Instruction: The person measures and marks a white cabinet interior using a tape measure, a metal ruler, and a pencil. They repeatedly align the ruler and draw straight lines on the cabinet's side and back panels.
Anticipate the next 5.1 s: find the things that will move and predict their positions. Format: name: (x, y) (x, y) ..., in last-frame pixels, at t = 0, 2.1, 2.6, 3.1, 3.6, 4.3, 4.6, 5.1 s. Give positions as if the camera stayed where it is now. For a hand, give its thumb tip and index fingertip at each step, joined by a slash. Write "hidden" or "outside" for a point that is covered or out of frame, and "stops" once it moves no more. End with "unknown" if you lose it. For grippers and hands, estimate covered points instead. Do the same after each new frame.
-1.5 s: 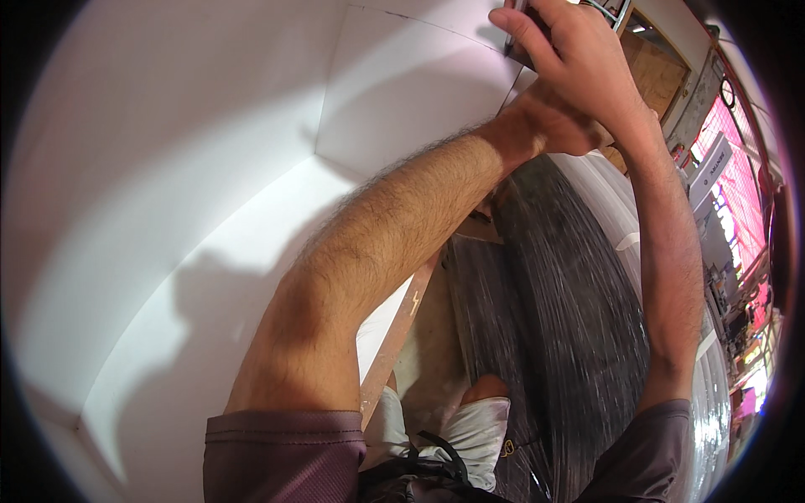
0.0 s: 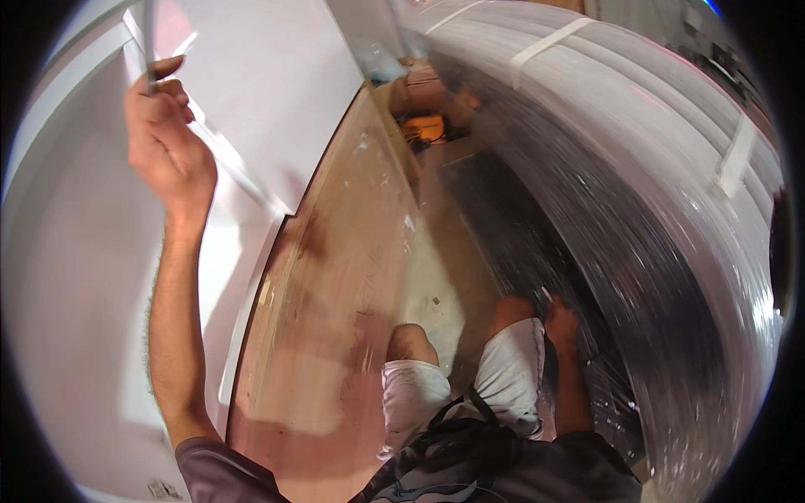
steel try square ruler: (148, 44) hidden (102, 482) (159, 399) (133, 451) outside outside (134, 466)
white pen with black tip: (547, 296) (226, 367) (193, 377) (170, 362) (130, 400) (235, 494) (216, 468) (143, 391)
right hand: (550, 307)/(553, 302) (235, 363)/(222, 360) (201, 353)/(186, 348) (157, 356)/(135, 340) (122, 400)/(107, 380) (229, 487)/(198, 478) (211, 459)/(195, 469) (126, 409)/(100, 403)

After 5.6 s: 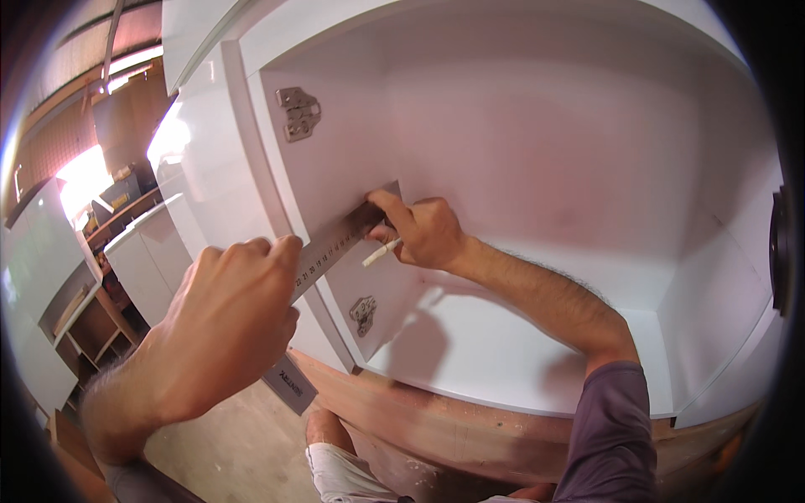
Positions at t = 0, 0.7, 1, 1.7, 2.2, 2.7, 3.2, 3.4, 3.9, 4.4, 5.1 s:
steel try square ruler: (320, 254) (308, 251) (313, 242) (309, 242) (305, 246) (307, 243) (314, 243) (317, 242) stops
white pen with black tip: (391, 246) (386, 236) (388, 222) (385, 224) (390, 224) (391, 223) (420, 170) (461, 152) (463, 134) (439, 150) (432, 152)
left hand: (283, 307)/(287, 251) (287, 286)/(267, 257) (281, 277)/(271, 255) (278, 276)/(267, 242) (277, 272)/(270, 242) (277, 274)/(267, 241) (277, 273)/(269, 241) (278, 272)/(270, 240) (272, 270)/(264, 242) stops
right hand: (367, 238)/(372, 200) (391, 222)/(373, 191) (395, 215)/(388, 181) (404, 228)/(400, 178) (405, 228)/(401, 179) (405, 229)/(403, 178) (405, 167)/(405, 172) (434, 124)/(428, 155) (422, 115)/(443, 150) (413, 152)/(421, 162) (430, 154)/(428, 160)

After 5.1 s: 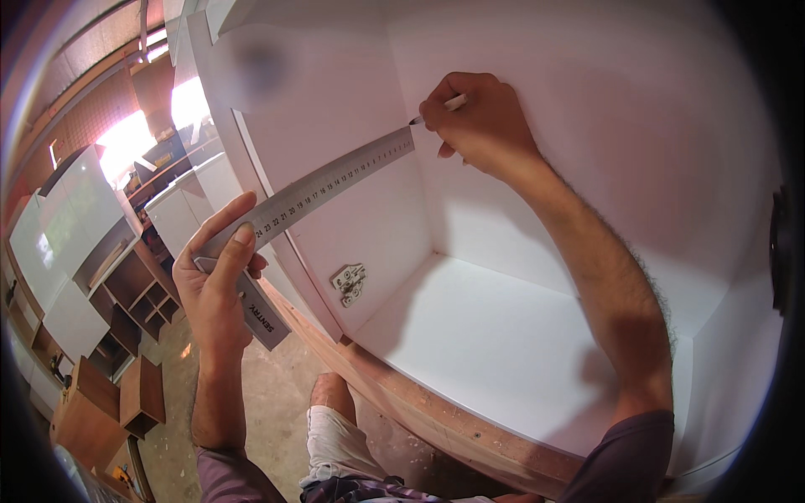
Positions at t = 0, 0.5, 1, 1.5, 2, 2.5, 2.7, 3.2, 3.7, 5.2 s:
steel try square ruler: (297, 200) (296, 200) (296, 200) (296, 199) (297, 200) (297, 200) (296, 200) (297, 200) (297, 200) (281, 214)
white pen with black tip: (439, 109) (440, 108) (436, 104) (435, 99) (437, 95) (437, 97) (435, 100) (435, 100) (435, 99) (307, 153)
right hand: (434, 111)/(436, 119) (423, 110)/(434, 122) (422, 111)/(431, 125) (424, 102)/(436, 118) (427, 100)/(436, 115) (423, 98)/(435, 115) (423, 100)/(433, 119) (421, 98)/(432, 118) (420, 99)/(433, 119) (277, 168)/(304, 171)

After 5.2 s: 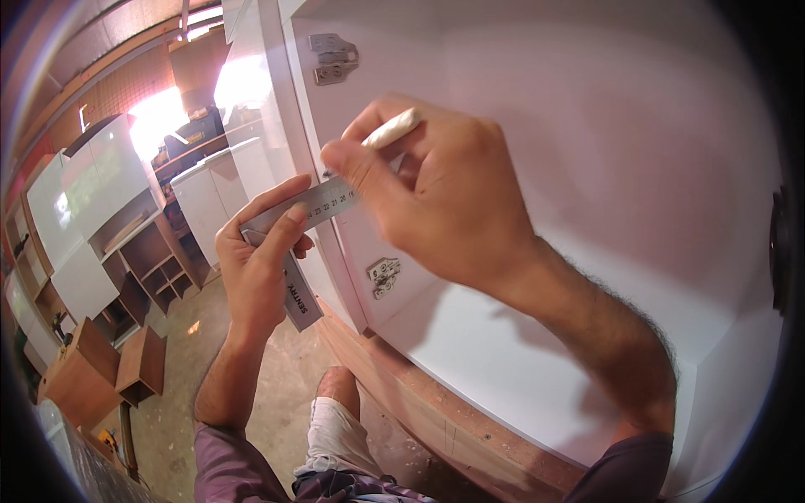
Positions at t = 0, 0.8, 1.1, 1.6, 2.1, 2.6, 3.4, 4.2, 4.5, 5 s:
steel try square ruler: (330, 199) (346, 189) (346, 189) (346, 189) (342, 192) (345, 189) (447, 363) (467, 376) stops
white pen with black tip: (375, 141) (486, 115) (483, 116) (466, 118) (391, 150) (435, 42) (628, 106) (616, 103) (623, 109) (578, 57)
left hand: (301, 211)/(303, 183) (301, 209)/(301, 180) (301, 207)/(302, 181) (301, 207)/(303, 180) (304, 207)/(304, 178) (303, 210)/(300, 178) (342, 348)/(349, 334) (376, 347)/(385, 342) (379, 348)/(390, 341) (382, 348)/(394, 339)
right hand: (346, 150)/(368, 158) (482, 113)/(481, 128) (476, 118)/(476, 132) (458, 122)/(461, 139) (379, 160)/(384, 162) outside/(429, 58) outside/(588, 38) (565, 19)/(571, 18) (566, 11)/(583, 45) (526, 26)/(571, 69)

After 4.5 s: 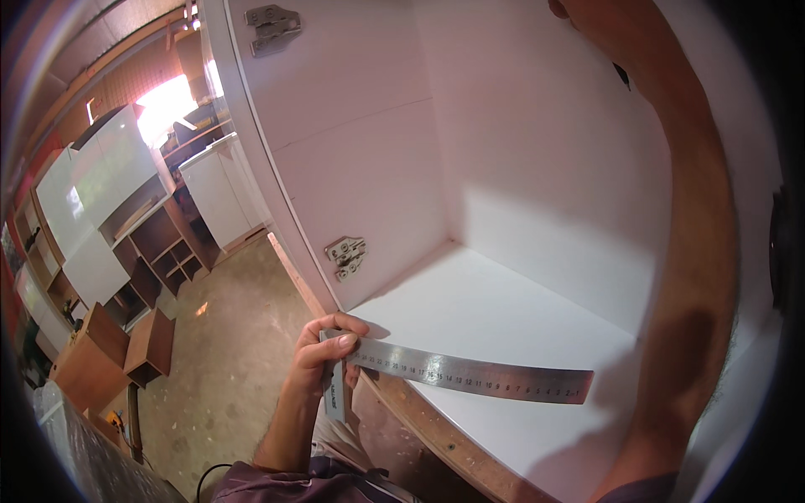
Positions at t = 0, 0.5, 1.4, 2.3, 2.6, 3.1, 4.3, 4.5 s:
steel try square ruler: (440, 371) (441, 372) (308, 177) (322, 147) stops
white pen with black tip: (621, 73) (554, 7) (499, 29) (473, 53) (477, 59) (464, 80) stops
left hand: (346, 337)/(361, 330) (349, 337)/(365, 328) (214, 207)/(223, 185) (223, 175)/(225, 158) stops
right hand: outside outside/(548, 23) (439, 10)/(505, 67) (480, 33)/(473, 51) (472, 66)/(469, 79) (460, 90)/(459, 94) stops

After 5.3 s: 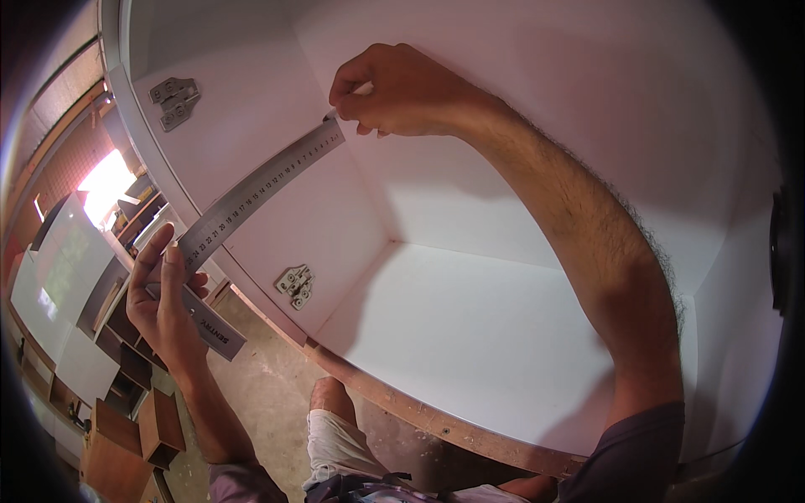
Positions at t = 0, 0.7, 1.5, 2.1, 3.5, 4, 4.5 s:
steel try square ruler: (245, 200) (238, 219) (173, 296) (164, 298) stops
white pen with black tip: (350, 101) (334, 71) (301, 101) (271, 129) (291, 160) (290, 167) (290, 169)
left hand: (171, 246)/(167, 230) (167, 273)/(166, 256) (101, 363)/(98, 348) (89, 375)/(85, 358) stops
right hand: (349, 112)/(350, 115) (342, 54)/(333, 70) (254, 134)/(283, 131) (240, 136)/(247, 162) (238, 189)/(237, 178) (241, 203)/(246, 192) (240, 203)/(246, 194)

